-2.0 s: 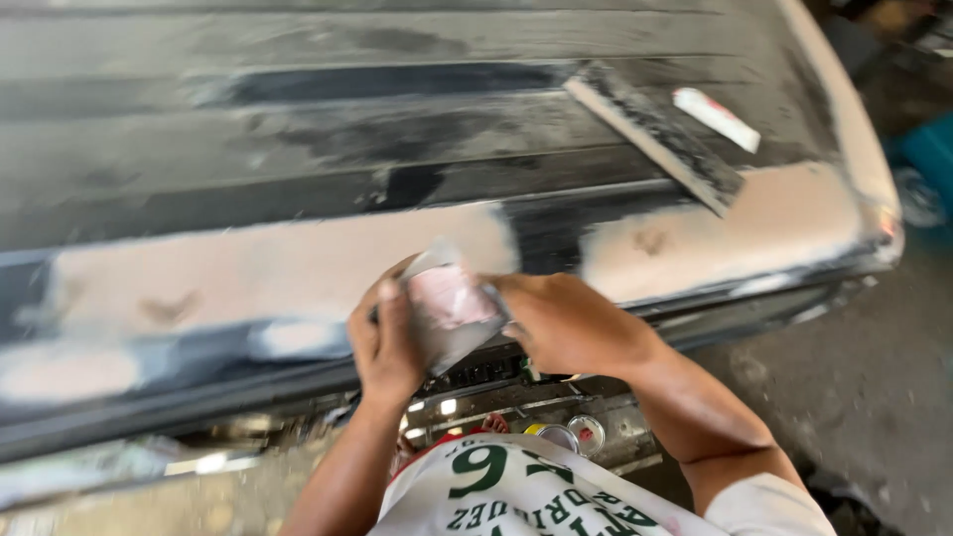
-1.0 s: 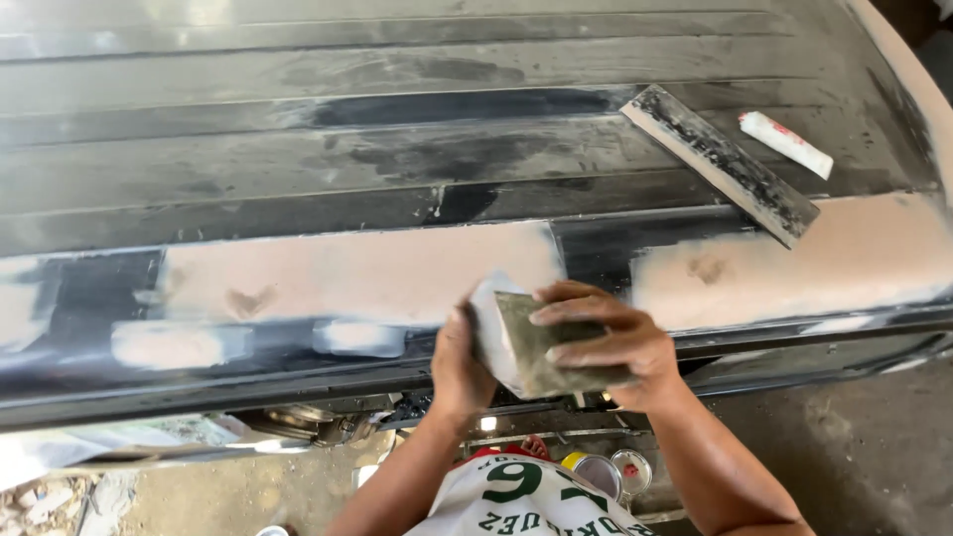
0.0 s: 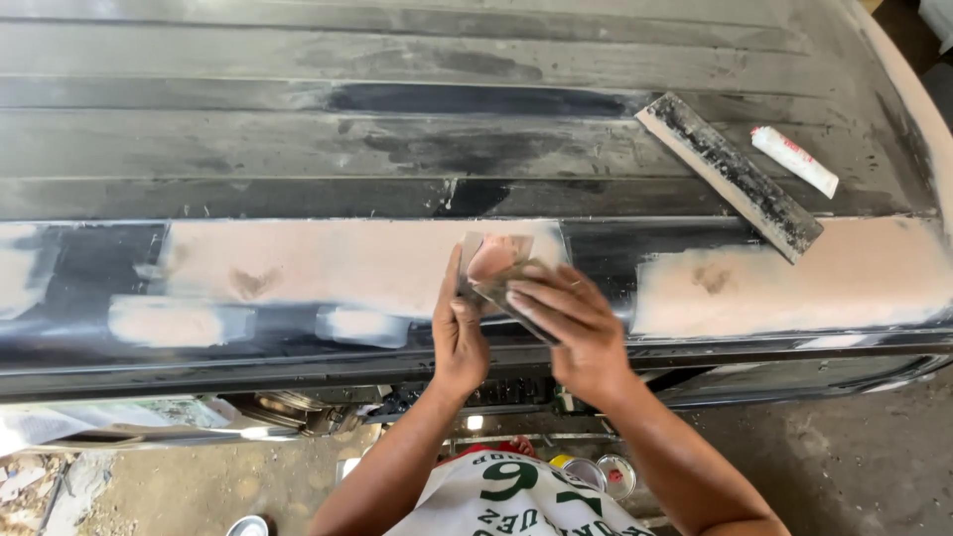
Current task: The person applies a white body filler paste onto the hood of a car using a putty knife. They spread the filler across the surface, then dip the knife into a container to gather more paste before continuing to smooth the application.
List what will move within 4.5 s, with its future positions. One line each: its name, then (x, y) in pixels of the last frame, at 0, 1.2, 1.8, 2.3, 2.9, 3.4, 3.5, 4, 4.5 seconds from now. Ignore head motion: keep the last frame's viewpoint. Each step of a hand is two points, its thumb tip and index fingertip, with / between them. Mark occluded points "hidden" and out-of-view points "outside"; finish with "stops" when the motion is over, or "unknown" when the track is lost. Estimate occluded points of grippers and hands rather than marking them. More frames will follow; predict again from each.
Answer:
gray metal putty spreader: (479, 271) (480, 319) (478, 271) (480, 292) (499, 282) (490, 317) (493, 313) (475, 271) (490, 309)
olive-stained metal putty spreader: (521, 289) (539, 337) (541, 290) (543, 282) (572, 269) (528, 295) (553, 303) (509, 298) (547, 304)
left hand: (460, 295)/(463, 239) (465, 303)/(493, 266) (452, 302)/(450, 243) (431, 288)/(455, 245) (465, 326)/(461, 261) (429, 301)/(477, 270) (436, 304)/(485, 296) (460, 308)/(456, 249) (427, 279)/(473, 248)
right hand: (540, 327)/(510, 294) (563, 332)/(537, 356) (520, 304)/(499, 275) (560, 334)/(526, 301) (574, 273)/(563, 261) (570, 360)/(524, 335) (556, 308)/(525, 288) (545, 321)/(510, 287) (562, 333)/(539, 326)

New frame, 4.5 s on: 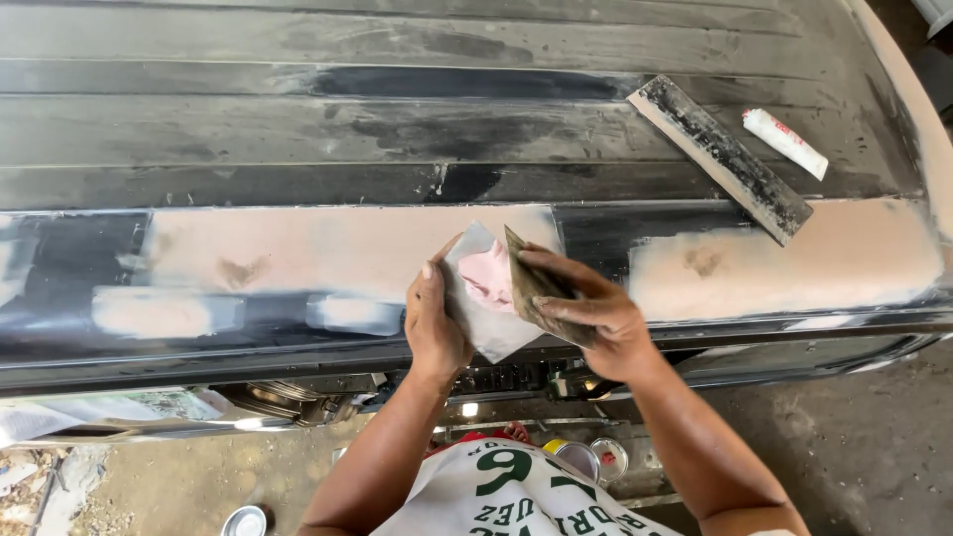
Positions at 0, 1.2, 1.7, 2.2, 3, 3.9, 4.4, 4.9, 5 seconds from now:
gray metal putty spreader: (485, 295) (490, 293) (468, 252) (489, 285) (510, 314) (490, 253) (500, 288) (557, 365) (565, 354)
olive-stained metal putty spreader: (542, 289) (550, 285) (507, 260) (543, 278) (553, 310) (544, 259) (559, 282) (638, 257) (602, 261)
left hand: (421, 266)/(467, 234) (433, 297)/(461, 257) (454, 285)/(448, 227) (425, 250)/(473, 229) (472, 301)/(499, 261) (467, 285)/(463, 226) (439, 261)/(473, 225) (543, 297)/(560, 307) (546, 292)/(563, 301)
right hand: (558, 317)/(535, 310) (558, 286)/(528, 267) (528, 302)/(504, 272) (577, 315)/(541, 304) (589, 322)/(566, 312) (557, 291)/(525, 264) (565, 318)/(547, 310) (646, 222)/(640, 180) (610, 239)/(598, 196)

